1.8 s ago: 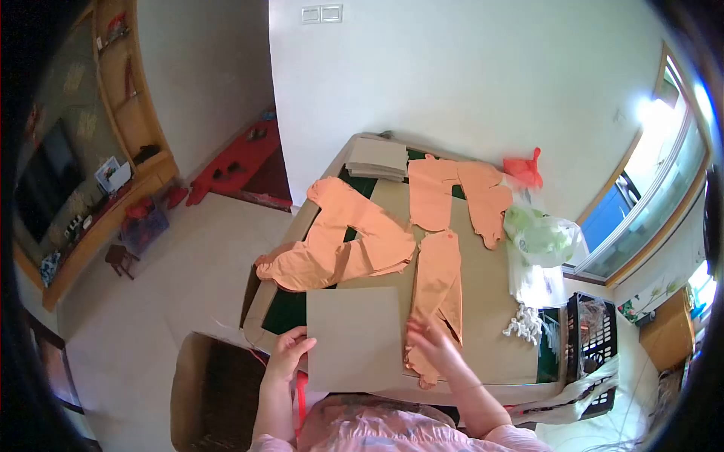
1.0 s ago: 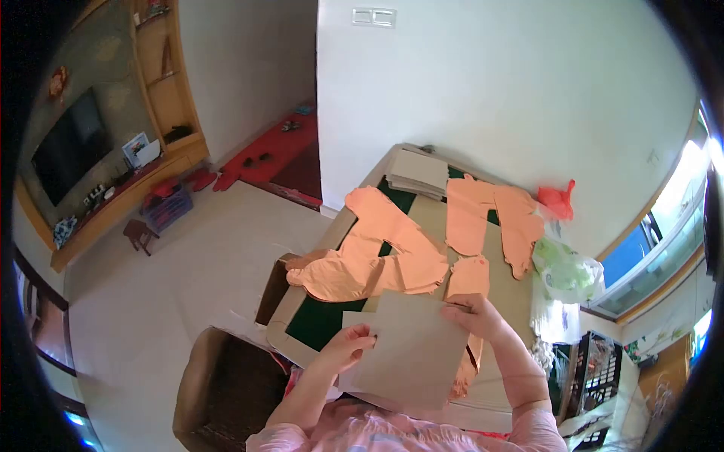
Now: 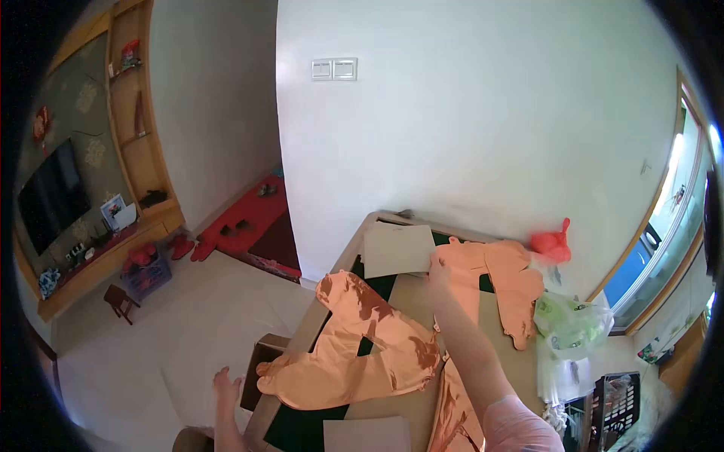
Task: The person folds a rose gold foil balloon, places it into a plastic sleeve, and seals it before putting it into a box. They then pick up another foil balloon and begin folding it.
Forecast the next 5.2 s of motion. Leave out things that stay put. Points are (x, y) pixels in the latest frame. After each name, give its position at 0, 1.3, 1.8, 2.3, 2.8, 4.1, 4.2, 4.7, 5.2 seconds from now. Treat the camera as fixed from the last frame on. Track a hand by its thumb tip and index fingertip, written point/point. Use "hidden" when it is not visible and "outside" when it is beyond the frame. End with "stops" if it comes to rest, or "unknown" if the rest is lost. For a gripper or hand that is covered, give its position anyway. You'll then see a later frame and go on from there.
bunch of grey cardboard sheets: (366, 437) (366, 437) (370, 431) (365, 432) (345, 426) (375, 419) (375, 410) (382, 418) (395, 424)
left hand: (236, 377)/(229, 369) (351, 441)/(362, 437) (251, 389)/(248, 383) outside/(322, 444) (327, 450)/(323, 443) outside/(336, 448) outside/(332, 446) outside/(339, 451) outside
right hand: (433, 251)/(431, 256) (367, 447)/(348, 425) (397, 439)/(397, 417) (409, 424)/(408, 411) (403, 432)/(411, 407) outside/(402, 440) (396, 449)/(397, 438) outside outside

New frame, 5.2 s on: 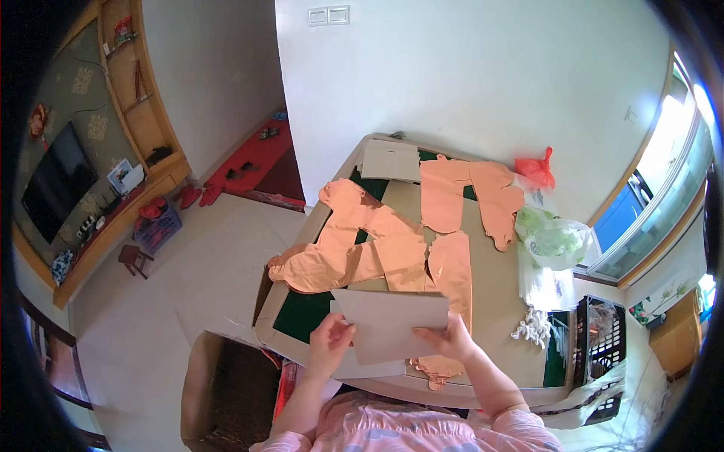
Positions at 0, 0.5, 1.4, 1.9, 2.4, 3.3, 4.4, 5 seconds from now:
bunch of grey cardboard sheets: (391, 324) (392, 335) (372, 327) (365, 330) (387, 321) (401, 319) (410, 327) (416, 335)
left hand: (354, 328)/(349, 321) (361, 331)/(354, 327) (342, 325)/(342, 319) (337, 325)/(336, 316) (334, 322)/(342, 324) (356, 329)/(362, 326) (374, 334)/(379, 323) (382, 331)/(386, 336)
right hand: (416, 333)/(416, 322) (420, 341)/(420, 329) (395, 342)/(400, 327) (391, 346)/(390, 329) (409, 326)/(412, 304) (421, 320)/(420, 302) (428, 326)/(425, 311) (432, 336)/(426, 326)

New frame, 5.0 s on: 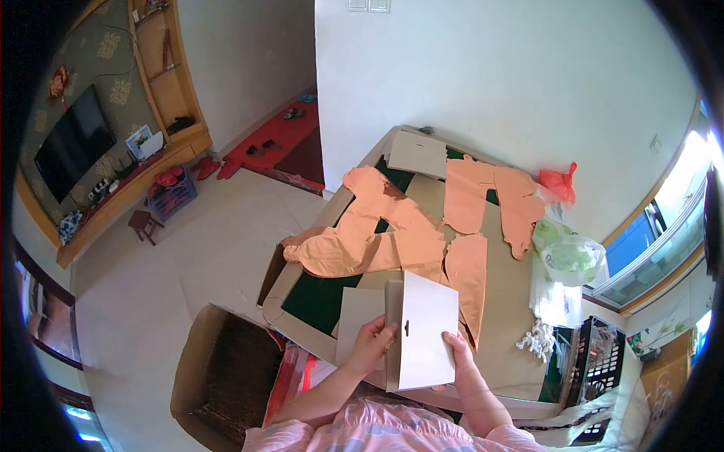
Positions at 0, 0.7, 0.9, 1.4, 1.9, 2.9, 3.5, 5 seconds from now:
bunch of grey cardboard sheets: (427, 332) (428, 331) (425, 327) (430, 331) (419, 322) (486, 316) (504, 322) (494, 322)
left hand: (395, 324)/(398, 329) (389, 330)/(398, 330) (385, 329)/(394, 330) (395, 329)/(399, 320) (375, 302)/(394, 306) (400, 325)/(398, 321) (395, 331)/(392, 327) (402, 344)/(401, 339)
right hand: (443, 335)/(437, 324) (450, 334)/(447, 318) (447, 330)/(444, 316) (451, 335)/(448, 319) (441, 325)/(437, 316) (495, 324)/(479, 319) (496, 329)/(491, 318) (498, 331)/(495, 343)

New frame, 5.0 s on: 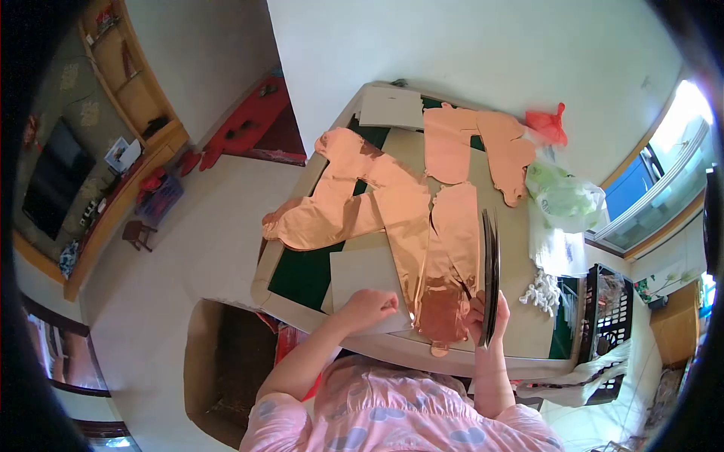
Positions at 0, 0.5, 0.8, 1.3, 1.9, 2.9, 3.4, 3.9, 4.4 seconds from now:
bunch of grey cardboard sheets: (490, 280) (494, 278) (496, 271) (498, 275) (487, 275) (369, 209) (401, 116) (395, 110) (392, 103)
left hand: (395, 311)/(392, 306) (350, 280)/(349, 278) (233, 223)/(232, 220) (292, 245)/(290, 241) (354, 305)/(352, 303) (347, 238)/(346, 224) (338, 222)/(340, 218) (323, 236)/(329, 237) (327, 246)/(329, 243)
right hand: (494, 290)/(493, 303) (498, 288)/(497, 302) (501, 284)/(497, 295) (504, 285)/(498, 296) (500, 283)/(483, 284) (435, 207)/(426, 196) (430, 122)/(429, 116) (418, 104)/(426, 101) (393, 130)/(391, 111)

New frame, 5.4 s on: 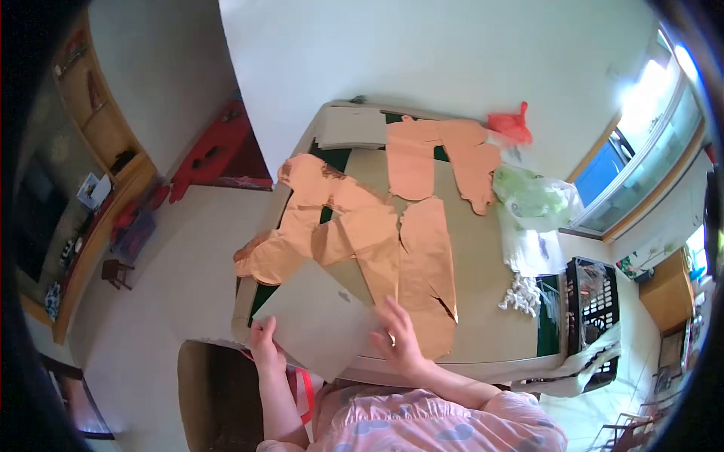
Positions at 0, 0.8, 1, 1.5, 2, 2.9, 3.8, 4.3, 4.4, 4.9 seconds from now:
grey cardboard backing sheet: (317, 320) (478, 346) stops
rose gold foil balloon: (413, 273) (413, 273) (413, 277) (413, 279) (414, 279) (422, 278) (423, 280) (427, 280) stops
left hand: (274, 317)/(270, 310) (354, 265)/(351, 259) (375, 277)/(374, 268) (397, 309)/(403, 297) (372, 253)/(370, 251) (419, 269)/(415, 249) (404, 267)/(404, 250) (401, 333)/(405, 311) (401, 342)/(405, 319) (404, 368)/(413, 353)
right hand: (371, 338)/(375, 310) (511, 315)/(517, 293) (467, 287)/(458, 273) (437, 275)/(432, 259) (436, 274)/(431, 260) (436, 275)/(431, 261) (435, 255)/(436, 242) (435, 258)/(437, 243) unknown

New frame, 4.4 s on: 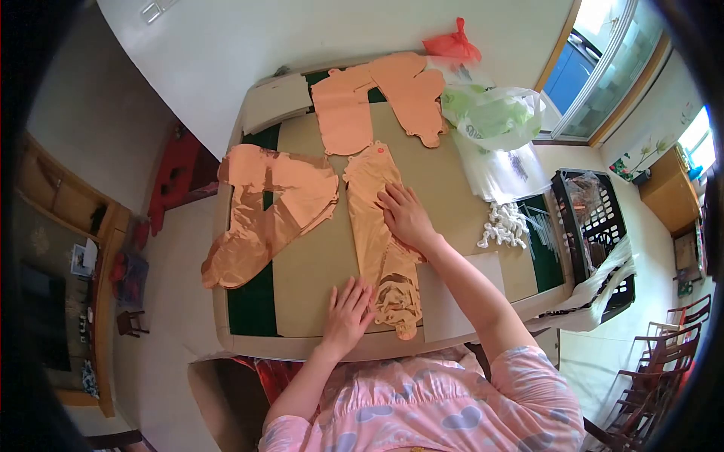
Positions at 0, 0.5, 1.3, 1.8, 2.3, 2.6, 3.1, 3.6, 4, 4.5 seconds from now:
grey cardboard backing sheet: (459, 298) (459, 298) (459, 298) (459, 298) (457, 307) (382, 258) (385, 257) (384, 254) (389, 249) (389, 249)
rose gold foil balloon: (382, 238) (383, 240) (383, 240) (384, 239) (385, 237) (376, 187) stops
left hand: (372, 312)/(370, 287) (384, 340)/(388, 322) (373, 320)/(376, 305) (367, 236)/(358, 214) (368, 237)/(359, 214) (361, 233)/(355, 213) (328, 222)/(321, 205) (375, 261)/(369, 240) (384, 259)/(380, 237) (384, 261)/(379, 238)

